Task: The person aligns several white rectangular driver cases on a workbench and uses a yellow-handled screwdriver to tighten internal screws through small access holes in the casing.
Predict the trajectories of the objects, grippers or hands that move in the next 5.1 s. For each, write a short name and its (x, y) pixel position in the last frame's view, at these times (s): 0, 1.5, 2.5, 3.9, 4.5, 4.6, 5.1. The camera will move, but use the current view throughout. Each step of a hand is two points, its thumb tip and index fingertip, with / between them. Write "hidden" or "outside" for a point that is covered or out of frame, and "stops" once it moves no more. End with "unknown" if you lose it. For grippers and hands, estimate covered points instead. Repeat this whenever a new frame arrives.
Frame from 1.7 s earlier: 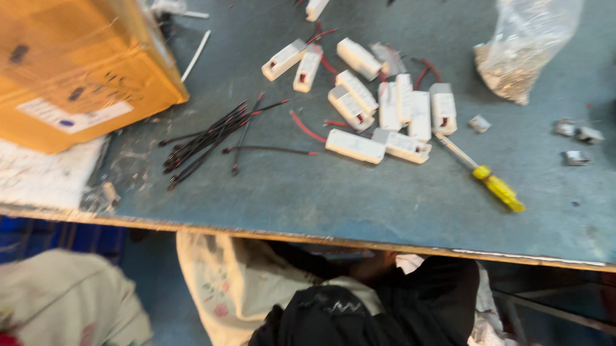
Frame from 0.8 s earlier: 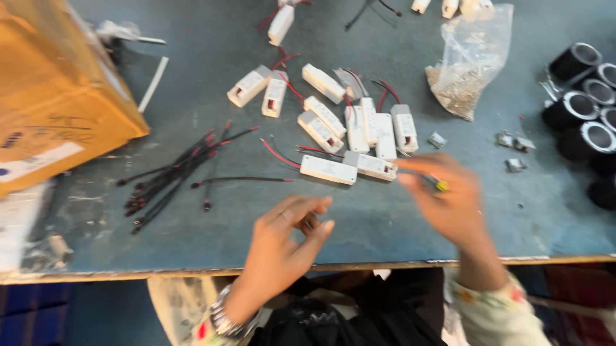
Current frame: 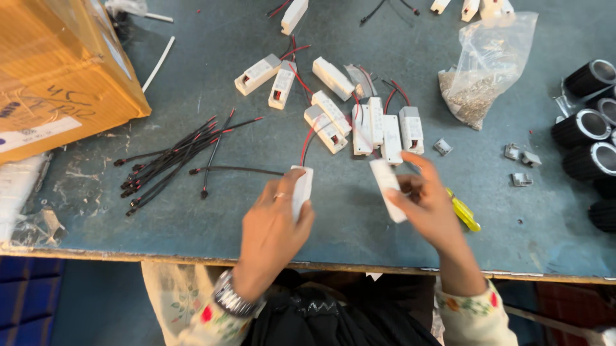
white rectangular driver case: (300, 192) (351, 226) (351, 209) (343, 210) (348, 217) stops
white rectangular driver case: (389, 190) (336, 187) (349, 191) (341, 192) (345, 199) stops
white rectangular driver case: (391, 139) (391, 139) (384, 140) (348, 174) (351, 182) stops
white rectangular driver case: (411, 131) (411, 131) (411, 131) (411, 131) (450, 79) (403, 105) (348, 167)
left hand: (308, 204)/(302, 170) (335, 244)/(335, 220) (338, 224)/(336, 206) (335, 222)/(330, 205) (337, 224)/(331, 206) (338, 223)/(331, 206) (346, 236)/(347, 192)
right hand: (389, 192)/(403, 155) (368, 228)/(369, 211) (387, 142)/(393, 122) (409, 188)/(402, 166) (438, 103)/(444, 81) (412, 125)/(415, 106) (391, 123)/(358, 114)

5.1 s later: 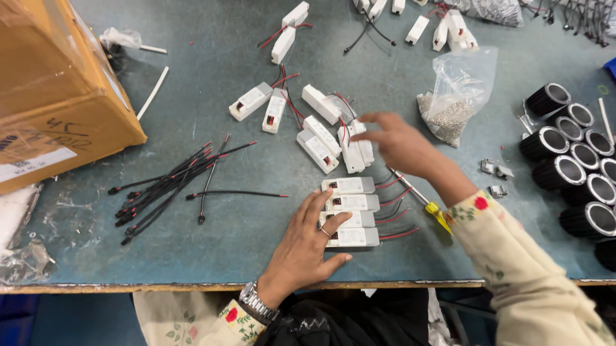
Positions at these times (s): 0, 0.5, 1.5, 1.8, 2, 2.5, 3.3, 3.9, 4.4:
white rectangular driver case: (363, 142) (387, 133) (405, 146) (405, 146) (405, 146) (404, 154) (347, 167) (329, 189) (329, 189)
white rectangular driver case: (350, 149) (376, 139) (345, 154) (349, 172) (344, 149) (338, 157) stops
white rectangular driver case: (322, 136) (322, 136) (322, 136) (322, 136) (322, 136) (322, 136) (322, 136) (300, 140) (340, 122)
right hand: (383, 147)/(353, 140) (383, 147)/(374, 119) (355, 163)/(359, 151) (368, 174)/(362, 160) (356, 161)/(354, 153) (426, 163)/(400, 154) (364, 168)/(358, 149) (320, 137)/(293, 132) (356, 115)/(347, 110)

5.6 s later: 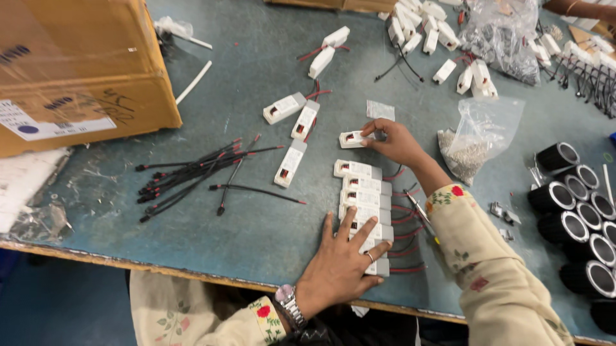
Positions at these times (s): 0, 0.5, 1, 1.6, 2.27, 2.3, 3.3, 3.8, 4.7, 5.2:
white rectangular driver case: (360, 139) (335, 157) (334, 158) (332, 157) (334, 163) stops
white rectangular driver case: (290, 162) (290, 162) (290, 162) (290, 162) (290, 162) (290, 162) (333, 149) stops
white rectangular driver case: (305, 120) (305, 120) (305, 120) (305, 120) (305, 120) (305, 120) (309, 114) (324, 124) (332, 137) (332, 137)
white rectangular driver case: (284, 108) (284, 108) (284, 108) (284, 108) (284, 108) (284, 108) (284, 108) (324, 110) (332, 126) (332, 126)
yellow-handled screwdriver: (429, 231) (429, 231) (429, 231) (429, 231) (429, 231) (429, 231) (429, 231) (429, 231) (429, 231) (474, 197)
left hand: (381, 284)/(387, 244) (375, 280)/(380, 243) (371, 276)/(370, 229) (343, 158)/(336, 143) (310, 127)/(303, 111) (303, 132)/(296, 113) (331, 142)/(329, 121) (320, 127)/(320, 104) (319, 145)/(313, 124) (339, 154)/(332, 122)
right hand: (364, 143)/(364, 134) (340, 160)/(328, 147) (348, 160)/(338, 140) (342, 166)/(344, 142) (385, 169)/(379, 152) (385, 168)/(379, 152) (377, 167)/(375, 153) (373, 168)/(374, 153) (403, 165)/(402, 154) (458, 201)/(458, 205)

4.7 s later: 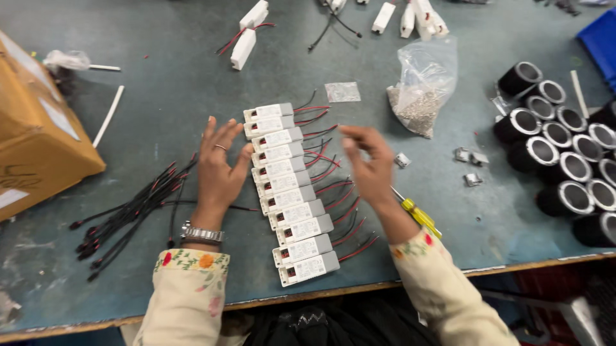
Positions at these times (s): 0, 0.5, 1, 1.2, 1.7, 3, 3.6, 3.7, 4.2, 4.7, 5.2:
yellow-handled screwdriver: (406, 204) (420, 169) (282, 72) (312, 50) (321, 47) (397, 176) (433, 192) (426, 203) (426, 216) (414, 161) (302, 104)
black cable with connector: (229, 206) (229, 206) (229, 206) (229, 206) (229, 206) (199, 217) (225, 183) (233, 189) (208, 168) (203, 138) (206, 137)
left hand: (254, 149)/(242, 128) (281, 152)/(266, 118) (285, 151)/(266, 120) (288, 153)/(267, 120) (289, 156)/(268, 121) (230, 232)/(227, 215) (250, 173)/(248, 168) (262, 176)/(259, 171) (241, 156)/(239, 155) (240, 127)/(237, 126) (239, 127)/(239, 124)
right hand: (345, 148)/(342, 136) (410, 172)/(412, 175) (289, 52)/(289, 77) (309, 44)/(307, 69) (311, 41)/(305, 64) (399, 187)/(408, 171) (441, 208)/(450, 190) (441, 213)/(455, 193) (435, 198)/(445, 183) (417, 158)/(464, 114) (310, 109)/(319, 55)

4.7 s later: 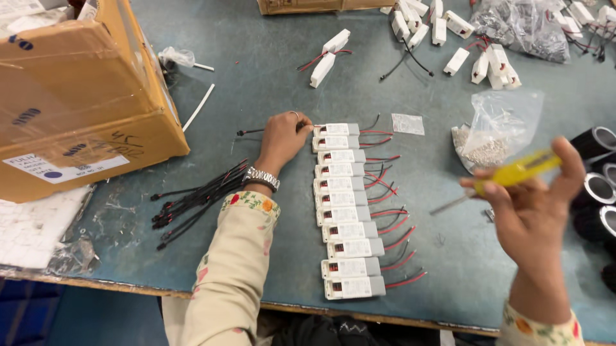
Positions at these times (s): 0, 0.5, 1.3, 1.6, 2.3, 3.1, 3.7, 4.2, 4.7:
yellow-handled screwdriver: (491, 184) (389, 116) (390, 117) (389, 118) (357, 76) (343, 80) (343, 81) (343, 82) (344, 89)
right hand: (487, 184)/(550, 149) (387, 119)/(411, 72) (386, 121)/(406, 77) (385, 122)/(405, 77) (352, 80)/(379, 37) (336, 85)/(361, 37) (332, 87)/(361, 38) (334, 87)/(361, 40) (334, 92)/(360, 51)

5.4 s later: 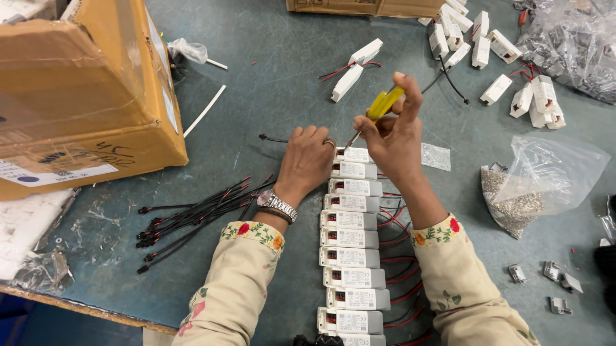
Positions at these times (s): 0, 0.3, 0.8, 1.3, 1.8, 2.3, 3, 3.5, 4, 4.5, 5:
yellow-handled screwdriver: (372, 115) (373, 114) (374, 115) (372, 114) (374, 112) (387, 111) (388, 110) (496, 107) (476, 114) (433, 122) (399, 125)
black cable with connector: hidden hidden hidden hidden hidden hidden hidden (228, 203) (255, 161) (279, 169) (280, 166)
left hand: (331, 149)/(326, 157) (333, 150)/(328, 155) (334, 150)/(330, 151) (335, 152)/(331, 154) (335, 151)/(331, 153) (332, 152)/(328, 152) (329, 147)/(325, 145) (253, 182)/(249, 178) (287, 149)/(282, 147) (314, 165)/(312, 164) (320, 169)/(316, 167)
right hand: (358, 118)/(400, 77) (360, 118)/(400, 75) (358, 118)/(400, 76) (358, 118)/(399, 75) (359, 116)/(404, 73) (372, 112)/(416, 67) (375, 111)/(420, 64) (480, 114)/(503, 102) (459, 127)/(538, 110) (406, 133)/(494, 95) (377, 133)/(441, 85)

